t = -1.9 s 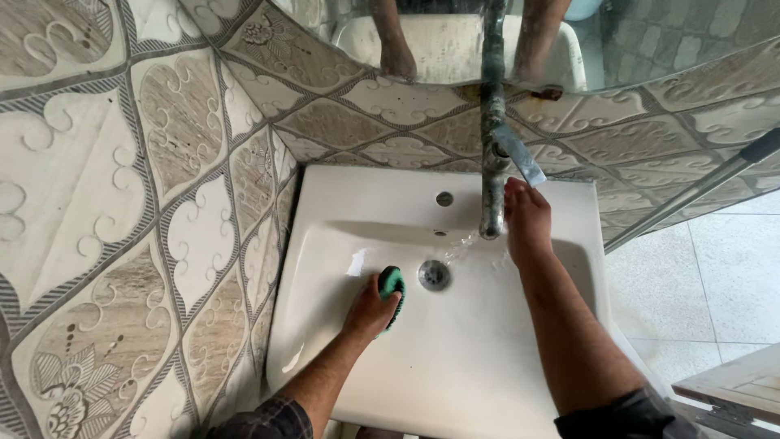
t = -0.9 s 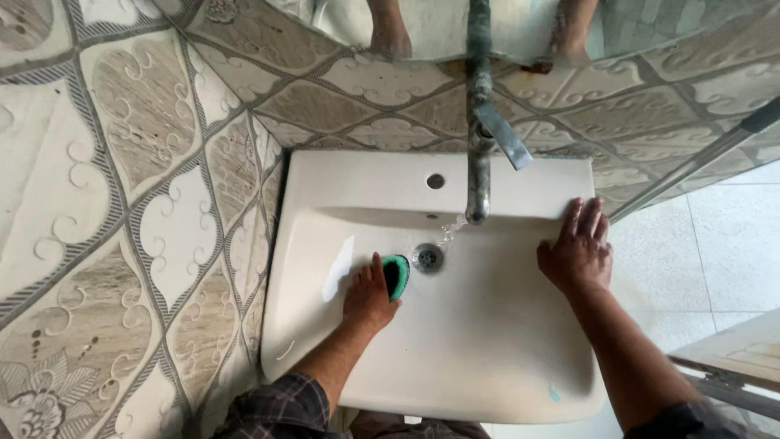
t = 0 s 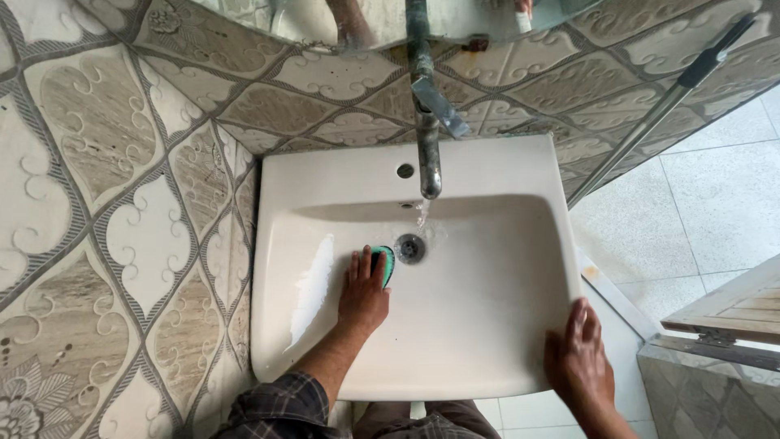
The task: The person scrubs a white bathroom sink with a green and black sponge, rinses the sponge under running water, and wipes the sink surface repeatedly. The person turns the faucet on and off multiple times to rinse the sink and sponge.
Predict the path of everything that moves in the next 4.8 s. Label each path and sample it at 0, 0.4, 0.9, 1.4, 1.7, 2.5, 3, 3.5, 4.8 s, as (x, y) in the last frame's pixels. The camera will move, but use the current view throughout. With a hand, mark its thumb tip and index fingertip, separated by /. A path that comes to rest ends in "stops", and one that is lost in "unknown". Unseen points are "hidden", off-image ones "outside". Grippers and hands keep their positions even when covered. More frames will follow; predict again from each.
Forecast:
left hand: (389, 291)/(380, 253) (385, 288)/(381, 253) (388, 292)/(382, 256) (404, 206)/(420, 206) (425, 194)/(443, 198) (520, 393)/(512, 350) (417, 368)/(407, 346) (513, 379)/(497, 346) (416, 195)/(433, 195)
right hand: (554, 330)/(589, 296) (529, 284)/(558, 241) (536, 199)/(573, 161) (435, 185)/(427, 198) (442, 193)/(442, 204) (524, 346)/(525, 310) (443, 397)/(439, 368) (536, 342)/(540, 306) (434, 196)/(433, 202)

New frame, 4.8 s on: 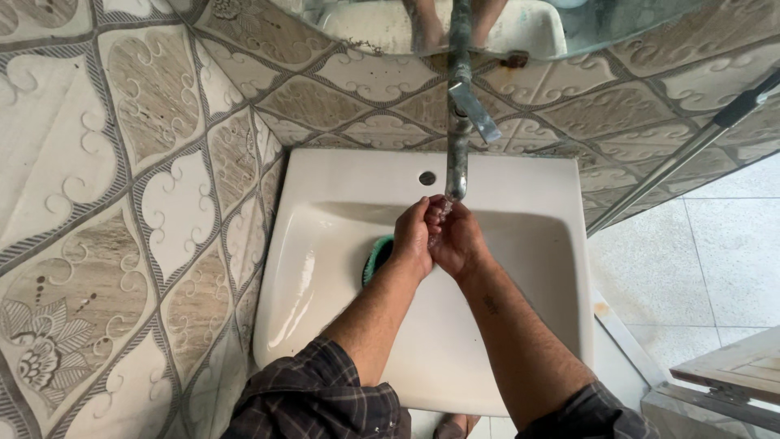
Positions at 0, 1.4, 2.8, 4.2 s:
green and black scrub sponge: (379, 260) (379, 260) (413, 283) (460, 248)
left hand: (425, 198)/(441, 199) (390, 330)/(391, 315) (420, 285)/(405, 269) (340, 319)/(340, 294)
right hand: (443, 201)/(441, 205) (387, 373)/(384, 346) (442, 322)/(447, 306) (456, 267)/(450, 236)

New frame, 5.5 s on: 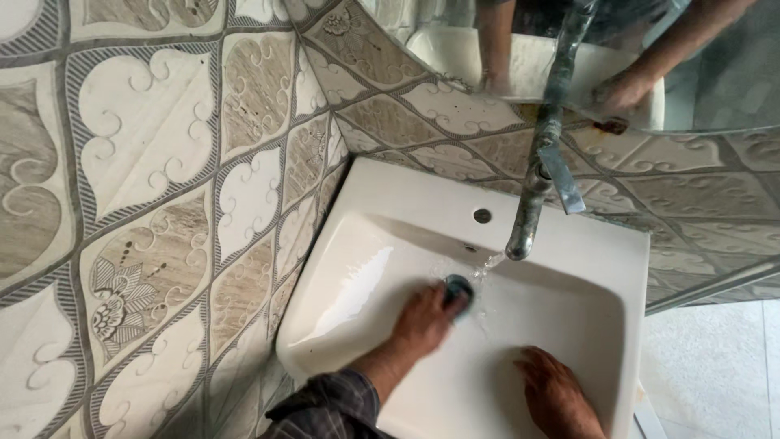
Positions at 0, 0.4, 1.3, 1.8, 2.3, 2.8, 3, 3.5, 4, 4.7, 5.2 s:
green and black scrub sponge: (456, 293) (368, 241) (462, 340) (375, 323) (348, 327) (381, 320) (309, 335) (320, 293) (320, 301) hidden hidden
left hand: (443, 316)/(455, 284) (373, 269)/(381, 239) (460, 368)/(466, 327) (387, 349)/(389, 312) (354, 350)/(361, 314) (332, 372)/(335, 326) (297, 351)/(289, 318) (304, 353)/(297, 331) (298, 343)/(296, 326) (347, 230)/(345, 251) (348, 239)/(341, 241)
right hand: (528, 382)/(515, 358) (524, 382)/(512, 360) (551, 160)/(519, 217) (469, 320)/(464, 330) (447, 347)/(447, 343) (359, 338)/(384, 302) (304, 360)/(317, 314) (319, 314)/(320, 268) (316, 317)/(324, 275) (324, 293)/(332, 267) (305, 307)/(313, 281)

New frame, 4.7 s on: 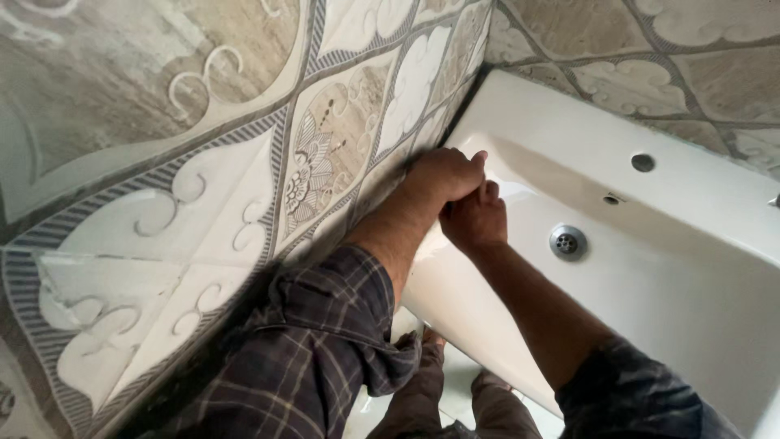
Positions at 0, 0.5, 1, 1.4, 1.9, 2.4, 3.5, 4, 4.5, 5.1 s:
green and black scrub sponge: hidden hidden (398, 267) (496, 304) (531, 335) (500, 326) (513, 307) (569, 331) (652, 340) (701, 341)
left hand: (479, 156)/(460, 179) (462, 168)/(448, 170) (453, 173)/(446, 178) (449, 179)/(446, 170) (442, 191)/(445, 151) (454, 253)/(453, 209) (476, 292)/(479, 260) (479, 291)/(483, 262) (486, 293)/(491, 262) (482, 289)/(490, 261)
right hand: (435, 218)/(444, 193) (414, 227)/(423, 204) (391, 275)/(398, 246) (481, 330)/(486, 285) (517, 354)/(526, 313) (493, 343)/(502, 313) (509, 330)/(516, 306) (556, 343)/(563, 318) (625, 360)/(634, 332) (671, 365)/(680, 332)

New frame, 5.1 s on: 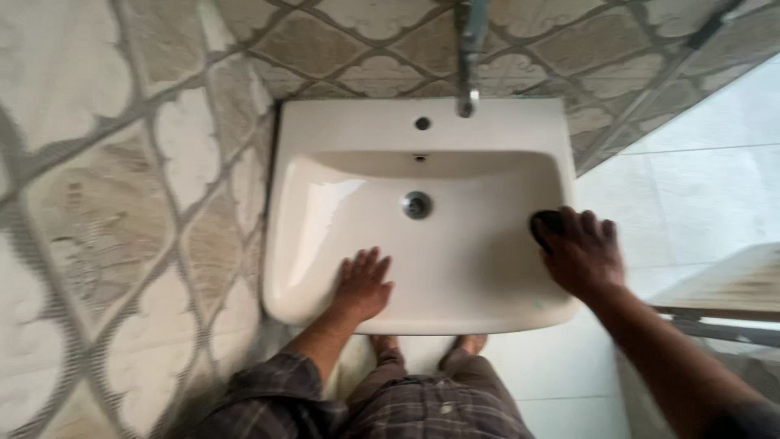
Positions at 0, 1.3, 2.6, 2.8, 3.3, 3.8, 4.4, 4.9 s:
green and black scrub sponge: (547, 228) (486, 292) (351, 300) (462, 284) (528, 253) (426, 116) (397, 138) (469, 183)
left hand: (388, 287)/(384, 258) (415, 296)/(399, 281) (325, 290)/(322, 292) (315, 287)/(312, 292) (313, 292)/(309, 292) (315, 298)/(309, 275) (313, 301)/(309, 283) (308, 300)/(304, 284)
right hand: (540, 259)/(532, 230) (485, 311)/(476, 283) (365, 315)/(365, 293) (461, 299)/(449, 273) (536, 264)/(509, 234) (420, 137)/(411, 113) (404, 165)/(393, 137) (493, 194)/(457, 188)

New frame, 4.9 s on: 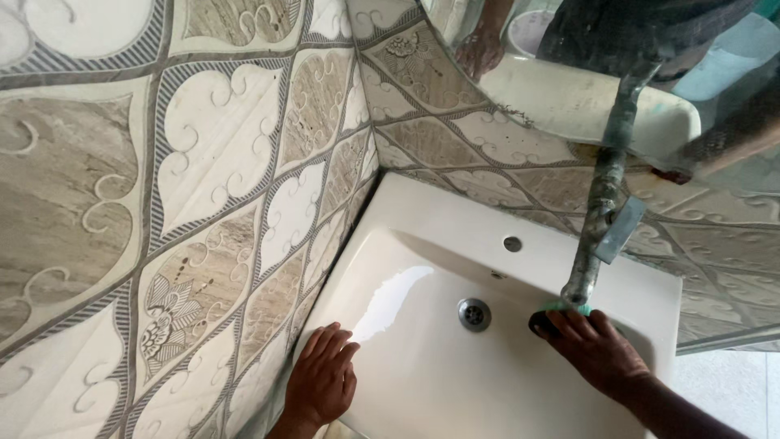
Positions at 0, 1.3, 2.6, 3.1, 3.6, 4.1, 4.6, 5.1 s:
green and black scrub sponge: (552, 321) (559, 335) (560, 341) (464, 295) (422, 275) (445, 291) (539, 328) (554, 344)
left hand: (350, 363)/(353, 344) (361, 369)/(366, 356) (365, 370)/(369, 358) (383, 308)/(394, 281) (395, 281)/(410, 264) (399, 276)/(421, 253) (404, 269)/(421, 248) (404, 268)/(418, 247)
right hand: (573, 345)/(537, 320) (554, 358)/(542, 321) (546, 359)/(537, 324) (462, 323)/(457, 290) (428, 308)/(421, 279) (448, 313)/(439, 290) (532, 347)/(519, 318) (558, 366)/(532, 332)

